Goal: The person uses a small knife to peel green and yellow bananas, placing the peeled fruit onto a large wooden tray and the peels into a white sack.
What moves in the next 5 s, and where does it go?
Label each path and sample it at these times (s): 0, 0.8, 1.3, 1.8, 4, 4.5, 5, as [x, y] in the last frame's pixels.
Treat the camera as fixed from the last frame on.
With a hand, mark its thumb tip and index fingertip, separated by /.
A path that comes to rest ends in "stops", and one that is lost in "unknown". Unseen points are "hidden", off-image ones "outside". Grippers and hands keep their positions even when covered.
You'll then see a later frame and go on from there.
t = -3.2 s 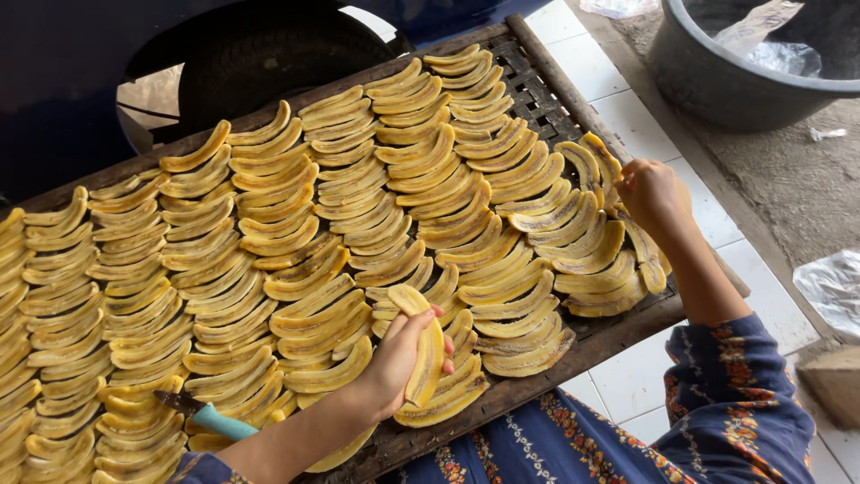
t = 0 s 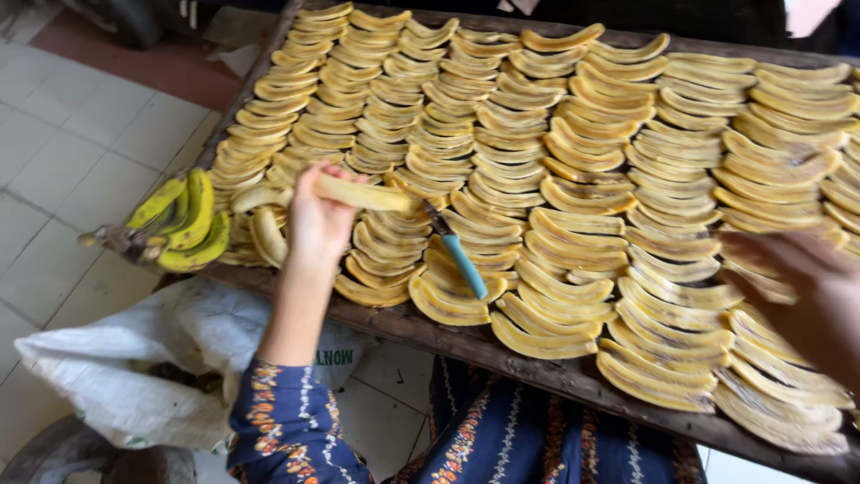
long banana slice: [363, 192] [527, 234] [622, 258] outside hidden hidden hidden
long banana slice: [363, 198] [525, 243] [645, 276] [622, 244] outside hidden hidden
long banana slice: [269, 235] [269, 235] [269, 235] [269, 235] [269, 235] [269, 235] [258, 217]
left hand: [321, 163]/[326, 169] [589, 251]/[609, 250] [582, 250]/[603, 255] [552, 231]/[565, 223] unknown
right hand: [739, 301]/[763, 253] [621, 284]/[617, 243] [621, 267]/[611, 243] outside outside unknown

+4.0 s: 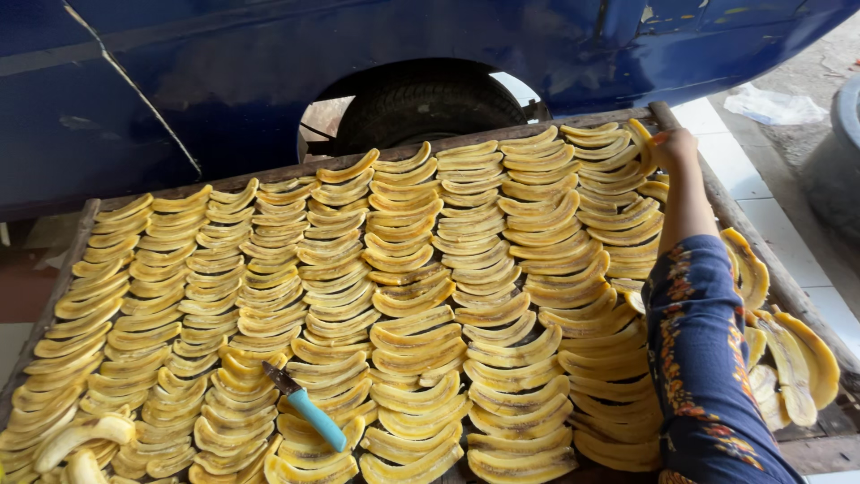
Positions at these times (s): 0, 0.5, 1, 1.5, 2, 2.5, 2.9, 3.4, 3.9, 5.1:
long banana slice: [645, 145] hidden hidden hidden [660, 124] [660, 124] [660, 124] [660, 124] [660, 124] hidden
long banana slice: [86, 468] [86, 468] [102, 461] [353, 377] [436, 322] [605, 159] [663, 113] [652, 125] [685, 154] hidden
long banana slice: [77, 471] [77, 471] [100, 467] [355, 375] [420, 330] [444, 359] [443, 347] [444, 336] [425, 344] hidden
peeled banana cut lengthwise: [83, 434] [83, 434] [83, 434] [83, 434] [83, 434] [83, 434] [83, 434] [83, 434] [83, 434] [138, 417]

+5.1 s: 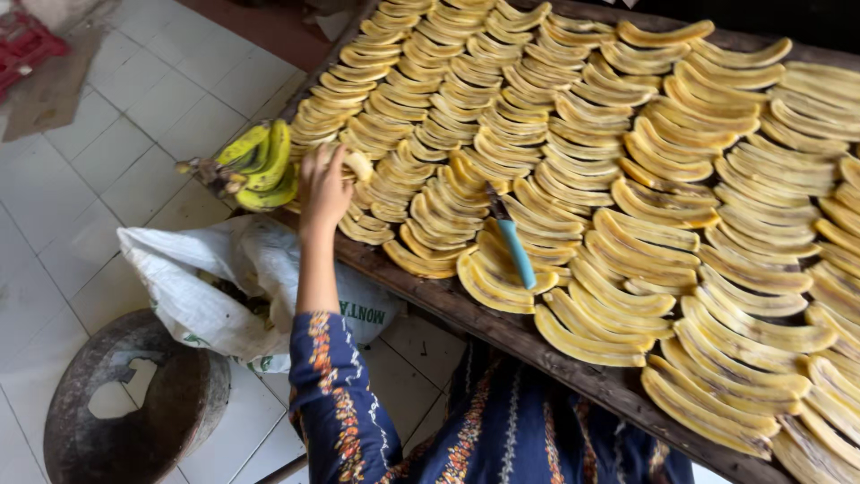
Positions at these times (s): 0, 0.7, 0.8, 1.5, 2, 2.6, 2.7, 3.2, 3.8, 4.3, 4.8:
small knife with teal handle: [511, 237] [511, 237] [511, 237] [511, 237] [562, 227] [391, 199] [335, 216] [223, 288] [229, 233] [285, 160] [333, 201]
peeled banana cut lengthwise: [352, 161] [360, 165] [423, 178] [464, 189] [241, 379] [228, 351] [228, 317] [251, 297] [261, 310] [268, 320] [268, 320]
left hand: [348, 182]/[340, 146] [373, 152]/[368, 146] [423, 151]/[430, 152] [434, 166]/[444, 166] [192, 370]/[212, 351] [197, 316]/[216, 316] [195, 292]/[213, 294] [248, 264]/[256, 269] [219, 235]/[215, 233] [258, 157]/[261, 166] [151, 240]/[162, 237]
right hand: [813, 392]/[832, 360] [661, 275]/[652, 228] [543, 216]/[531, 168] [544, 243]/[542, 191] [582, 269]/[587, 227] [409, 239]/[410, 246] [351, 271]/[358, 268] [225, 312]/[229, 313] [246, 248]/[247, 246] [294, 191]/[292, 204] [332, 231]/[337, 235]

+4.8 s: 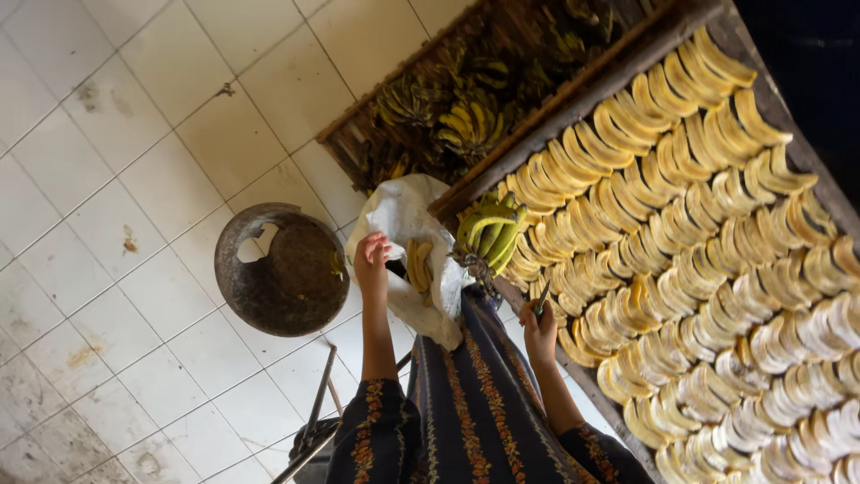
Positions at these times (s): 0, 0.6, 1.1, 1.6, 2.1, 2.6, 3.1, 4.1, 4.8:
small knife with teal handle: [540, 304] [558, 296] [375, 282] [393, 264] [393, 274] [386, 284] [413, 304] [409, 272] [386, 329]
small dark-skinned ripe banana: hidden hidden hidden hidden hidden hidden [477, 184] [344, 218] [382, 291]
left hand: [378, 248]/[379, 238] [365, 233]/[366, 225] [347, 202]/[350, 199] [361, 203]/[364, 197] [384, 180]/[389, 170] [445, 194]/[454, 186] [474, 194]/[478, 195] [323, 212]/[337, 211] [390, 296]/[383, 285]
right hand: [526, 307]/[527, 309] [541, 296]/[539, 295] [369, 285]/[370, 278] [384, 270]/[385, 266] [382, 278]/[380, 275] [379, 282]/[379, 278] [403, 299]/[403, 294] [399, 275]/[406, 265] [398, 306]/[389, 305]

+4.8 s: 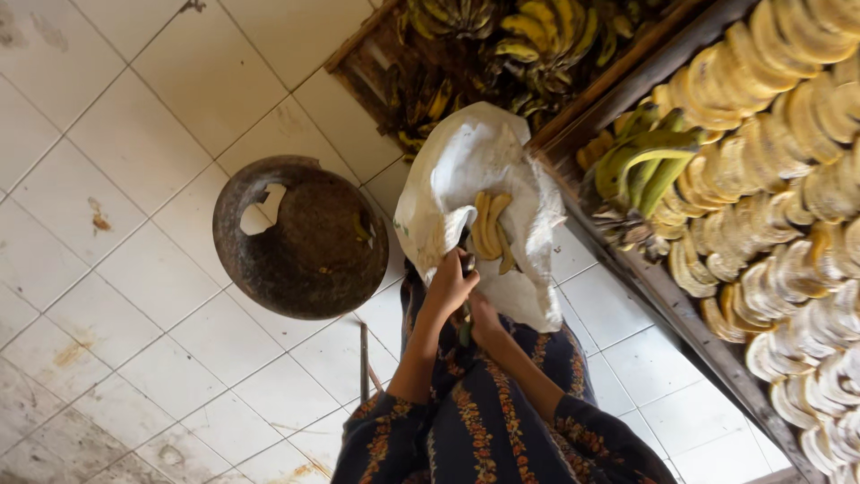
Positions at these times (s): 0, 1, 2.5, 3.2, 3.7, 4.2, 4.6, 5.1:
small knife with teal handle: [466, 312] [460, 247] [442, 327] [516, 256] [453, 263] [514, 247] [454, 257] [497, 229]
small dark-skinned ripe banana: [465, 265] [454, 249] [424, 269] [451, 285] [425, 249] [450, 264] [441, 232] [459, 251]
left hand: [477, 270]/[464, 256] [466, 256]/[453, 248] [395, 257]/[393, 244] [449, 265]/[462, 256] [403, 231]/[418, 220] [439, 243]/[458, 240] [416, 225]/[421, 204] [460, 247]/[455, 220]
right hand: [476, 282]/[463, 282] [475, 264]/[476, 243] [450, 344]/[446, 309] [503, 256]/[511, 249] [448, 287]/[452, 258] [499, 246]/[508, 228] [450, 274]/[465, 261] [485, 237]/[477, 236]

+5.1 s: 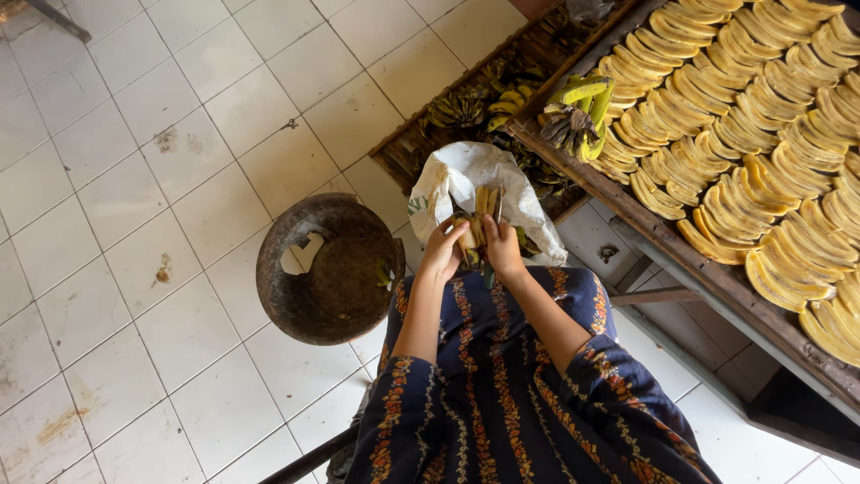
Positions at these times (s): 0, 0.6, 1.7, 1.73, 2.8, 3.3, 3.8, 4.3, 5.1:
small knife with teal handle: [496, 215] [460, 239] [510, 226] [512, 227] [476, 231] [484, 246] [511, 255] [447, 264] [441, 260]
small dark-skinned ripe banana: [465, 238] [448, 238] [457, 234] [456, 234] [453, 242] [471, 234] [492, 216] [426, 244] [428, 250]
left hand: [465, 224]/[462, 215] [439, 222]/[447, 223] [462, 243]/[463, 211] [460, 242]/[461, 211] [447, 219]/[452, 212] [462, 226]/[459, 221] [468, 226]/[463, 204] [406, 222]/[417, 224] [406, 235]/[417, 232]
right hand: [487, 219]/[480, 227] [457, 249]/[466, 225] [514, 194]/[508, 208] [509, 197]/[501, 209] [470, 238]/[478, 241] [471, 249]/[475, 255] [483, 230]/[489, 237] [458, 261]/[447, 260] [442, 268]/[434, 240]

